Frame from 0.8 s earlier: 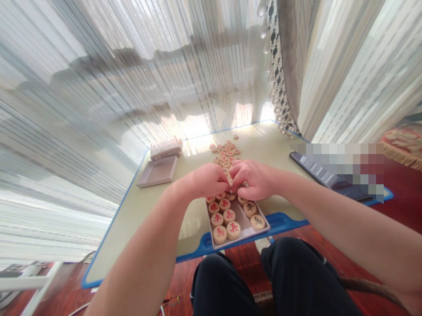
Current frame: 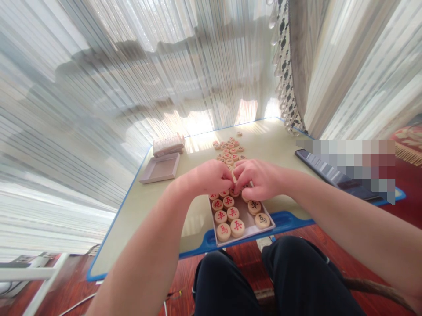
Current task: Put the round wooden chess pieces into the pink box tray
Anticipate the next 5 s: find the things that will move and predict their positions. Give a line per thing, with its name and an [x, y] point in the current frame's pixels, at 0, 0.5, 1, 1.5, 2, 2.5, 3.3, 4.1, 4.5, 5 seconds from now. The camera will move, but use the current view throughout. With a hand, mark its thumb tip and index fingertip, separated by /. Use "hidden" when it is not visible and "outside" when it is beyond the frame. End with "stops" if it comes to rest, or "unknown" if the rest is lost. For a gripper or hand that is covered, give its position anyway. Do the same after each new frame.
left hand: [228, 184]/[231, 191] [227, 184]/[230, 191] [226, 184]/[229, 190] [224, 179]/[226, 186] [220, 176]/[224, 181] [208, 159]/[211, 167] [222, 168]/[222, 166] [226, 162]/[228, 149] [230, 160]/[229, 148] [230, 157]/[232, 150]
right hand: [245, 191]/[237, 199] [244, 191]/[239, 198] [245, 189]/[237, 198] [248, 187]/[244, 197] [247, 187]/[242, 195] [245, 178]/[239, 187] [233, 166]/[227, 165] [231, 157]/[232, 159] [233, 150]/[234, 158] [235, 154]/[232, 147]

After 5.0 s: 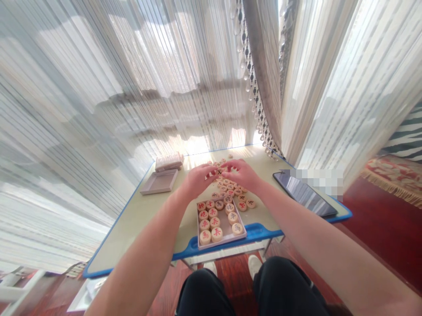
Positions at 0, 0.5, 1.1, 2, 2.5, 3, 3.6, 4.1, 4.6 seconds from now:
round wooden chess piece with black character: [220, 171] [215, 190] [213, 201] stops
left hand: [218, 176]/[220, 170] [209, 189]/[211, 192] [211, 191]/[212, 194] [206, 190]/[210, 193] [207, 189]/[212, 192] [206, 183]/[210, 183] [190, 206]/[192, 202] [193, 207]/[199, 201] [195, 202]/[200, 198]
right hand: [222, 173]/[221, 168] [220, 195]/[219, 188] [221, 207]/[220, 200] [221, 207]/[219, 200] [225, 189]/[223, 190] [223, 183]/[221, 182] [235, 189]/[236, 193] [236, 197]/[233, 198] [234, 195]/[232, 196]

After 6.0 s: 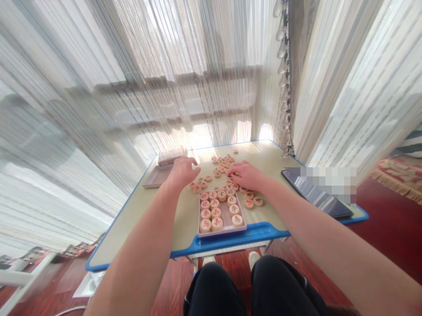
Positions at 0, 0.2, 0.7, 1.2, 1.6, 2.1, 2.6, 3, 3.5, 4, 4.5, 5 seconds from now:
round wooden chess piece with black character: hidden hidden hidden [233, 175] [232, 179] [226, 201] [226, 202] [226, 205] stops
left hand: [199, 168]/[198, 166] [200, 166]/[200, 166] [198, 163]/[198, 165] [201, 182]/[203, 179] [205, 184]/[205, 183] stops
right hand: [233, 178]/[228, 177] [234, 179]/[231, 178] [233, 177]/[231, 175] [232, 180]/[228, 175] [228, 184]/[230, 179] [223, 208]/[225, 199] [223, 209]/[227, 199] [223, 208]/[227, 200] [225, 205]/[226, 205] [224, 212]/[229, 209] [227, 211]/[225, 209] [228, 208]/[224, 208]

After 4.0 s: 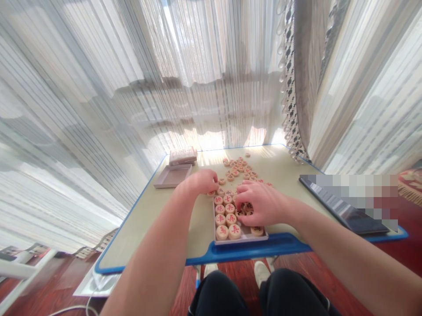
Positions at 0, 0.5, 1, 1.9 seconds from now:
left hand: [216, 187]/[216, 185] [215, 188]/[216, 185] [215, 187]/[216, 184] [222, 176]/[226, 172]
right hand: [241, 217]/[245, 213] [244, 215]/[241, 213] [245, 213]/[240, 212] [254, 167]/[253, 172]

